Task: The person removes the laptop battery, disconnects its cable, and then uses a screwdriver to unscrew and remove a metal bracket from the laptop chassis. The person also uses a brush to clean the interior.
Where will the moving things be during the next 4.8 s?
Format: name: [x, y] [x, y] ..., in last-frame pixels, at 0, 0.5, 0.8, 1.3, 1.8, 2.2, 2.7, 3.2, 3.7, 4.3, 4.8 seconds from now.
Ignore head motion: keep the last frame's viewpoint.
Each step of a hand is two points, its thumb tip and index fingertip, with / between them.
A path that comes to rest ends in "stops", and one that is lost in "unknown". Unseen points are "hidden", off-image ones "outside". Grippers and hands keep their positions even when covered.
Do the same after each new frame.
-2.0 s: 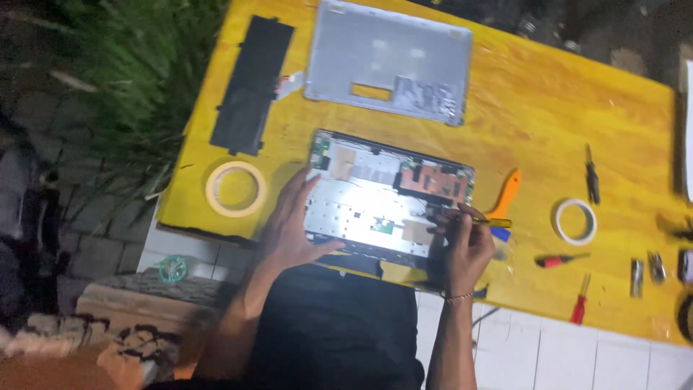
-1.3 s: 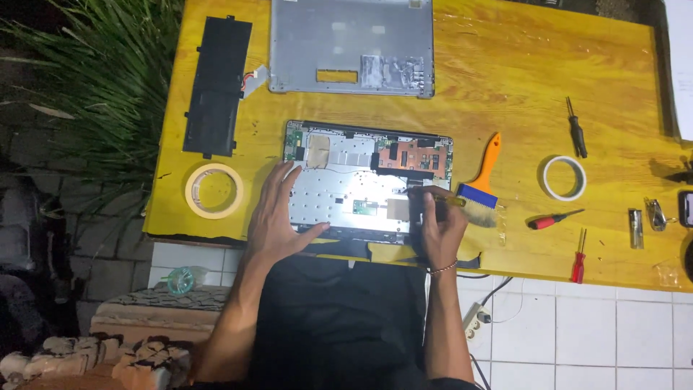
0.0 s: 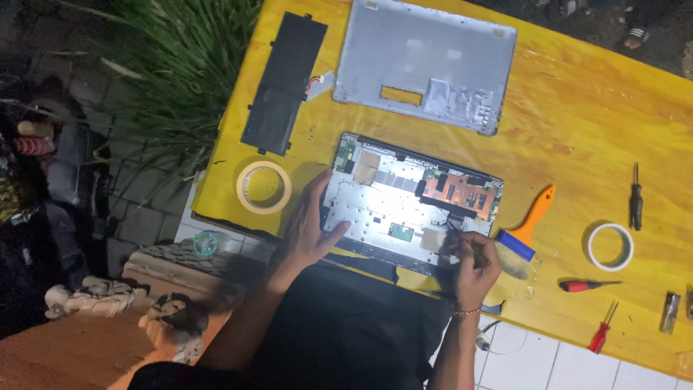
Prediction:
yellow-handled screwdriver: [474, 245] [471, 243] [466, 237] [501, 245] [424, 174] [422, 170] [424, 173] [423, 177] [420, 171] [420, 162] [422, 158]
left hand: [350, 223]/[332, 175] [352, 177]/[346, 169] [350, 175]/[349, 170] [405, 191]/[411, 177] stops
right hand: [466, 238]/[459, 237] [471, 237]/[460, 233] [472, 237]/[462, 230] [508, 235]/[478, 235] [428, 184]/[429, 172] [425, 186]/[428, 173] [424, 183]/[427, 177] [429, 187]/[430, 178] [425, 191]/[434, 175] [428, 183]/[433, 168] [430, 179]/[432, 170]

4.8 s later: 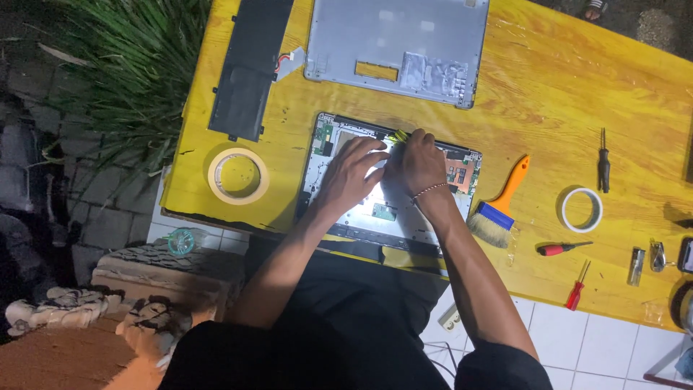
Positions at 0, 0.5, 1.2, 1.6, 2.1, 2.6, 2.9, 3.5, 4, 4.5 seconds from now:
yellow-handled screwdriver: [400, 136] [407, 155] [406, 160] [406, 159] [402, 159] [407, 158] [407, 161] [403, 180] [434, 187] [447, 218]
grey flat ribbon cable: [379, 161] [385, 162] [383, 162] [382, 163] [382, 162] [383, 162] [382, 162] [384, 160] [377, 148] [364, 157]
left hand: [384, 167]/[387, 159] [387, 168]/[388, 159] [387, 170]/[387, 160] [386, 170]/[386, 160] [388, 169]/[388, 159] [387, 170]/[387, 160] [386, 170]/[388, 159] [385, 167]/[386, 157] [376, 155]/[379, 141] [373, 160]/[374, 143]
right hand: [409, 158]/[411, 148] [407, 166]/[402, 154] [402, 171]/[393, 161] [404, 171]/[392, 162] [404, 170]/[388, 160] [404, 168]/[392, 164] [402, 172]/[397, 164] [417, 179]/[410, 174] [449, 198]/[436, 177] [459, 230]/[450, 212]

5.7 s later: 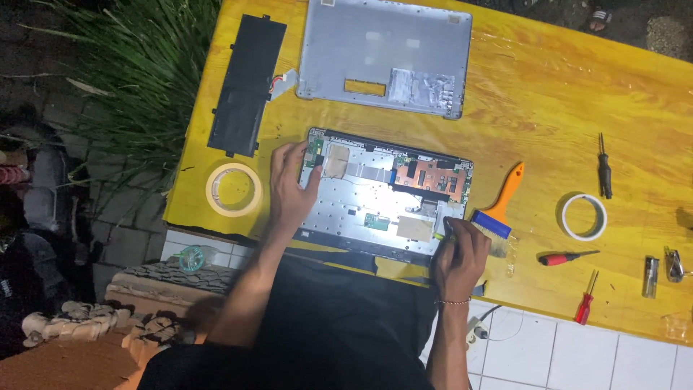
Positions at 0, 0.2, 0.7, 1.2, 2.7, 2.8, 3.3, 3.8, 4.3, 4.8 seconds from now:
yellow-handled screwdriver: [442, 230] [442, 229] [440, 229] [440, 229] [439, 231] [439, 230] [441, 232] [442, 231] [394, 124] [342, 111]
left hand: [319, 166]/[308, 143] [317, 168]/[306, 142] [306, 163]/[304, 146] [320, 172]/[313, 162] [312, 168]/[315, 169] [312, 168]/[315, 168] [315, 168]/[315, 167] [314, 168]/[315, 170] [315, 165]/[299, 141] [317, 163]/[302, 142]
right hand: [457, 239]/[446, 222] [457, 240]/[447, 221] [456, 239]/[446, 219] [456, 241]/[446, 221] [455, 244]/[445, 224] [454, 242]/[444, 223] [455, 242]/[445, 223] [458, 240]/[452, 218] [388, 125]/[372, 129] [323, 121]/[324, 119]

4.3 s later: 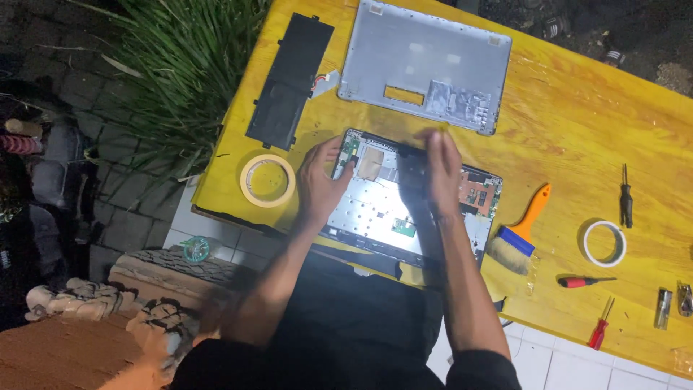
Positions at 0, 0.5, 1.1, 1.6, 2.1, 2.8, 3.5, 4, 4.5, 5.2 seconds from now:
yellow-handled screwdriver: [439, 132] [385, 114] [365, 121] [355, 114] [356, 115] [355, 113] [357, 112] [366, 116] [382, 144] [472, 208]
left hand: [351, 164]/[338, 139] [352, 163]/[341, 140] [350, 161]/[340, 140] [350, 161]/[340, 141] [350, 161]/[341, 143] [350, 161]/[341, 143] [350, 160]/[341, 143] [347, 158]/[342, 142] [348, 157]/[349, 153] [339, 154]/[345, 149]
right hand: [433, 132]/[414, 134] [366, 122]/[366, 120] [357, 120]/[360, 120] [355, 122]/[353, 122] [367, 121]/[360, 123] [369, 122]/[350, 96] [357, 126]/[353, 108] [371, 122]/[363, 107] [377, 147]/[378, 138] [487, 219]/[485, 207]

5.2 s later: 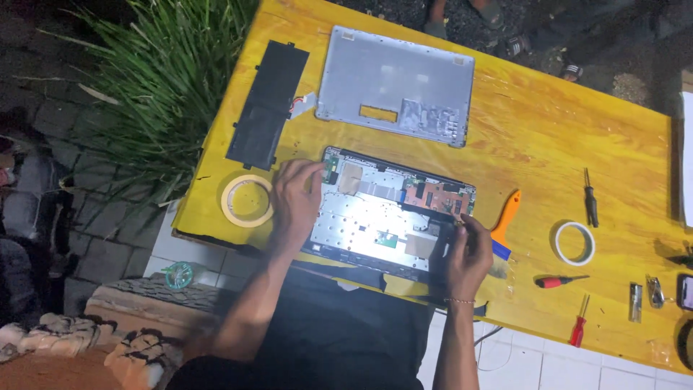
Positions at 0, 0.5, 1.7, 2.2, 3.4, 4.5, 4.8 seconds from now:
left hand: [320, 172]/[325, 167] [298, 165]/[303, 163] [332, 195]/[335, 183] [326, 193]/[326, 183] [324, 192]/[327, 186] [329, 193]/[329, 188] [337, 187]/[333, 185]

